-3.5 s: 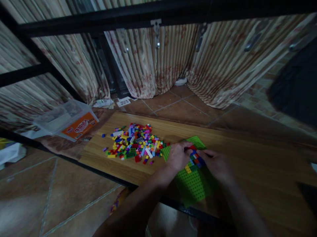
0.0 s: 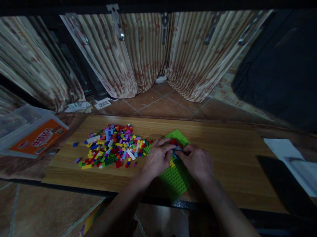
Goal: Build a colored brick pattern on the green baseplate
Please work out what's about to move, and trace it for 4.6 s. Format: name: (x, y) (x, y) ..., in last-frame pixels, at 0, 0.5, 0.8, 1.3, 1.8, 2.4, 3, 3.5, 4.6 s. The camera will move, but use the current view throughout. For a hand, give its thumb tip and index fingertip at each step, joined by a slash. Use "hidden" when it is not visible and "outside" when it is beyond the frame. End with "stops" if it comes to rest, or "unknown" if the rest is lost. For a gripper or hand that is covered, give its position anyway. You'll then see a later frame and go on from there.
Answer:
long white brick: (131, 154) (131, 154) (131, 154) (131, 154) (131, 154) (131, 154) (130, 155) (130, 157) (188, 149)
left hand: (171, 151)/(177, 148) (170, 154)/(179, 149) (170, 154)/(180, 149) (169, 154)/(180, 149) (165, 150)/(176, 142) (163, 149)/(171, 141) (143, 138)/(148, 130) (119, 131)/(122, 125) (145, 139)/(152, 136)
right hand: (178, 151)/(182, 154) (179, 150)/(183, 151) (181, 150)/(184, 150) (181, 150)/(183, 152) (187, 142)/(187, 149) (178, 150)/(182, 150) (170, 148)/(173, 146) (130, 161)/(129, 158) (191, 149)/(189, 147)

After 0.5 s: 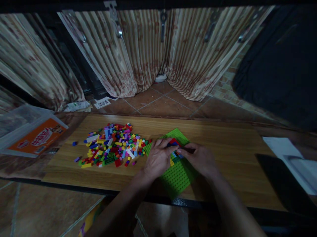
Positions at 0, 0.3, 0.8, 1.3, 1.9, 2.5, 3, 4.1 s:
long white brick: (130, 153) (130, 153) (130, 153) (130, 153) (130, 153) (130, 155) (129, 155) (188, 147)
left hand: (169, 153)/(179, 148) (170, 153)/(179, 148) (169, 153)/(179, 148) (164, 149)/(176, 141) (163, 148)/(170, 140) (143, 137)/(148, 129) (118, 130)/(121, 124) (145, 138)/(151, 134)
right hand: (179, 149)/(183, 150) (181, 148)/(184, 149) (180, 149)/(183, 151) (187, 141)/(187, 148) (177, 149)/(182, 149) (169, 147)/(173, 145) (129, 159)/(128, 157) (191, 147)/(188, 146)

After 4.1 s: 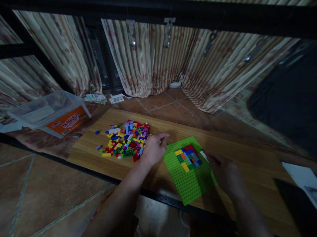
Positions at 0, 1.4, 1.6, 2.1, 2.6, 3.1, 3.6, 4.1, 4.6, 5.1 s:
green baseplate: (191, 166) (191, 166) (191, 166) (191, 166) (191, 166) (191, 166) (191, 165) (201, 166) (195, 165) (190, 163)
long white brick: (204, 156) (198, 162) (200, 162) (202, 162) (202, 161) (204, 161) (205, 158) stops
left hand: (165, 139)/(172, 137) (195, 165)/(193, 166) (194, 163)/(192, 165) (195, 165)/(194, 167) (193, 164)/(193, 167) (194, 166)/(193, 166) (192, 170)/(190, 150) (192, 170)/(192, 156) (181, 157)/(182, 150) (162, 144)/(165, 145)
right hand: (208, 157)/(204, 155) (201, 160)/(199, 160) (203, 158)/(201, 161) (201, 156)/(200, 162) (201, 157)/(200, 162) (200, 156)/(200, 163) (204, 153)/(201, 162) (208, 150)/(203, 151) (201, 151)/(197, 150) (195, 151)/(192, 150)

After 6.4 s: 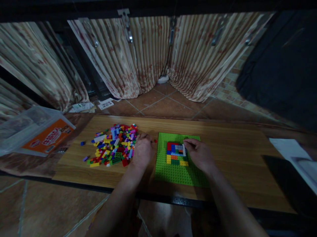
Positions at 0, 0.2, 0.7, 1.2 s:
left hand: (151, 142)/(153, 144) (151, 142)/(153, 144) (169, 148)/(169, 140) (170, 150)/(171, 142)
right hand: (185, 142)/(182, 143) (184, 143)/(181, 143) (177, 149)/(178, 142) (176, 150)/(178, 142)

